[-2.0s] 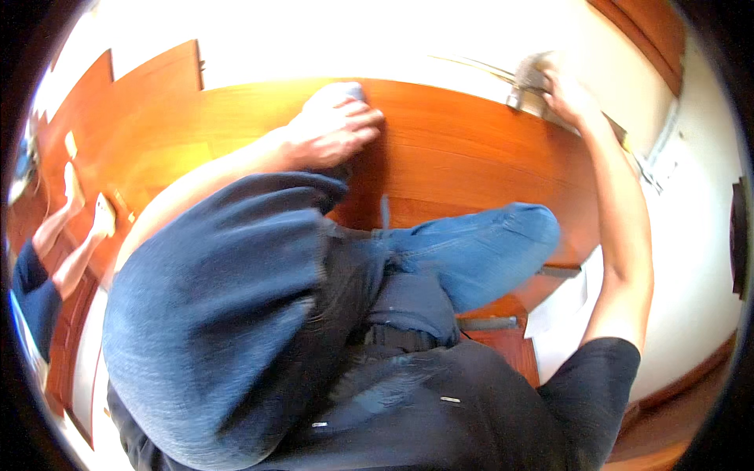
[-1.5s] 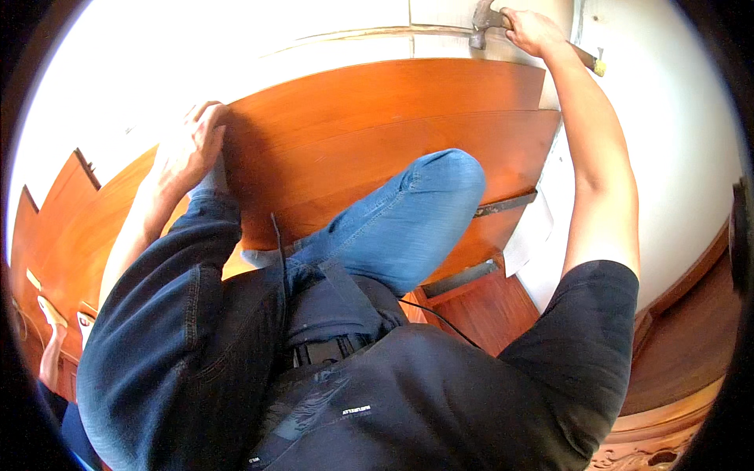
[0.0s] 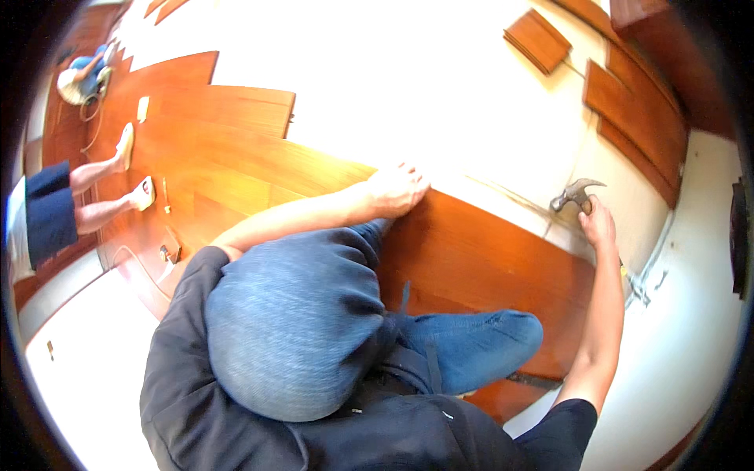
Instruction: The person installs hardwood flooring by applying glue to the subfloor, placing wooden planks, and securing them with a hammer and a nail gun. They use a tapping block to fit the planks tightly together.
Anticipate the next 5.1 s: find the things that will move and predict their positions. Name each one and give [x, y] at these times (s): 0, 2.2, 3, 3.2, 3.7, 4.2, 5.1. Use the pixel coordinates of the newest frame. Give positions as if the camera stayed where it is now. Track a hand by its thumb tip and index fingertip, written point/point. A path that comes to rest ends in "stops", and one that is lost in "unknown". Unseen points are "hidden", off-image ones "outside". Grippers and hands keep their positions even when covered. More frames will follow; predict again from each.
claw hammer with wooden handle: [591, 212] [575, 185] [575, 185] [575, 185] [581, 188] [647, 258] [641, 256]
left hand: [416, 192]/[420, 182] [617, 226]/[645, 210] [549, 254]/[559, 239] [546, 256]/[556, 241] [546, 258]/[556, 243] [567, 292]/[583, 256] [561, 294]/[583, 255]
right hand: [586, 215]/[591, 203] [611, 314]/[610, 312] [621, 284]/[617, 289] [618, 287]/[617, 292] [588, 193]/[587, 175] [640, 259]/[642, 248] [629, 259]/[632, 247]

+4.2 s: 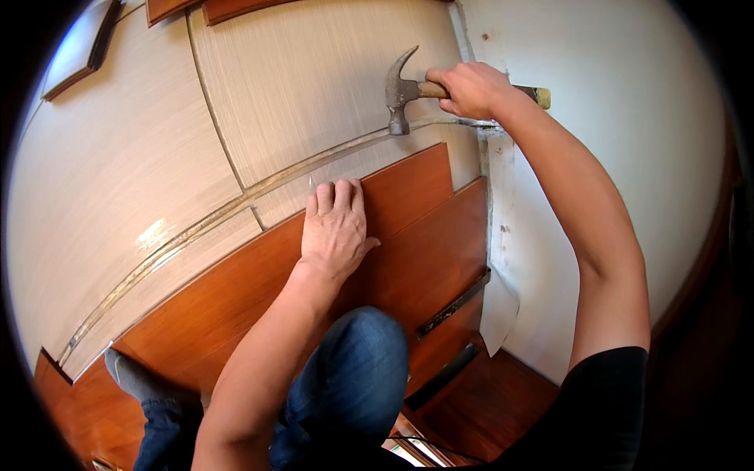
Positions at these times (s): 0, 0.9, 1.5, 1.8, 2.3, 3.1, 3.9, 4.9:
claw hammer with wooden handle: [457, 91] [440, 101] [368, 76] [340, 77] stops
small square wooden tapping block: hidden hidden hidden [148, 465] [148, 465] [148, 465] [156, 469] [156, 449]
left hand: [375, 239]/[352, 181] [372, 246]/[351, 180] [372, 261]/[364, 204] [370, 279]/[379, 248] unknown
right hand: [446, 102]/[436, 85] [430, 114]/[421, 96] [361, 90]/[353, 66] [397, 165]/[407, 137] [350, 174]/[357, 142] [168, 251]/[177, 209] [112, 10]/outside [380, 198]/[382, 182]

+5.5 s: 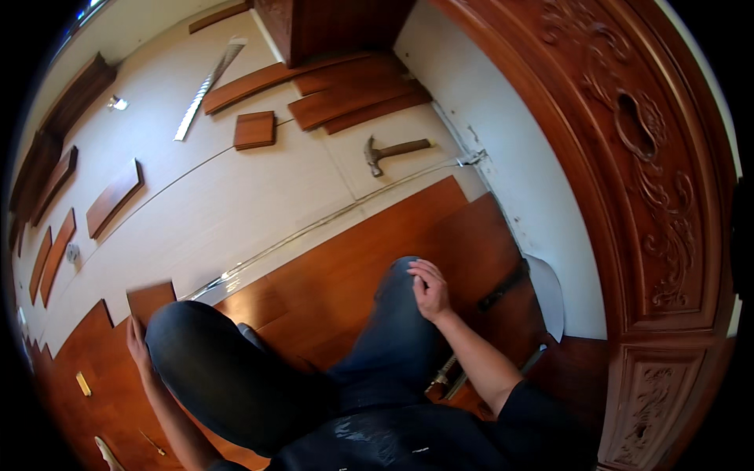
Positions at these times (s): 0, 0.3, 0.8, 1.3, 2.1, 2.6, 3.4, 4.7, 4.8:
claw hammer with wooden handle: [392, 151] [392, 151] [392, 151] [392, 151] [398, 122] [412, 129] [415, 117] [472, 251] [484, 249]
small square wooden tapping block: [152, 303] [226, 177] [385, 174] [401, 169] [404, 178] stops
left hand: [137, 320]/[142, 313] [194, 170]/[204, 165] [373, 159]/[372, 157] [393, 174]/[384, 166] [397, 197]/[385, 195] [411, 222]/[413, 200] [413, 223]/[415, 203] [261, 280]/[262, 280] [264, 280]/[264, 281]
right hand: [418, 275]/[412, 270] [410, 276]/[405, 272] [440, 287]/[435, 283] [432, 165]/[432, 157] [392, 134]/[389, 124] [403, 136]/[393, 137] [395, 113]/[395, 112] [477, 257]/[476, 265] [479, 259]/[477, 266]

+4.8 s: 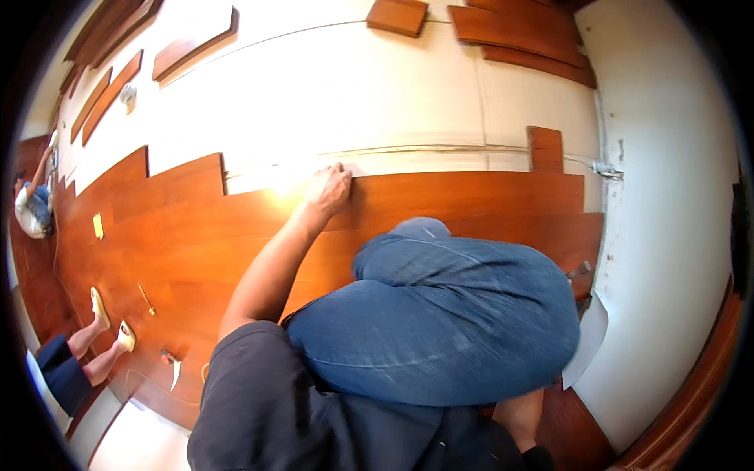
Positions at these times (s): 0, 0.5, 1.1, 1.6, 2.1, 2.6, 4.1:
claw hammer with wooden handle: [577, 274] [545, 284] [570, 216] [573, 216] [590, 210] [579, 212] [438, 134]
right hand: [565, 278]/[560, 284] [559, 273]/[554, 274] [559, 209]/[559, 212] [560, 207]/[556, 211] [572, 216]/[571, 223] [571, 229]/[575, 231] [524, 326]/[534, 329]

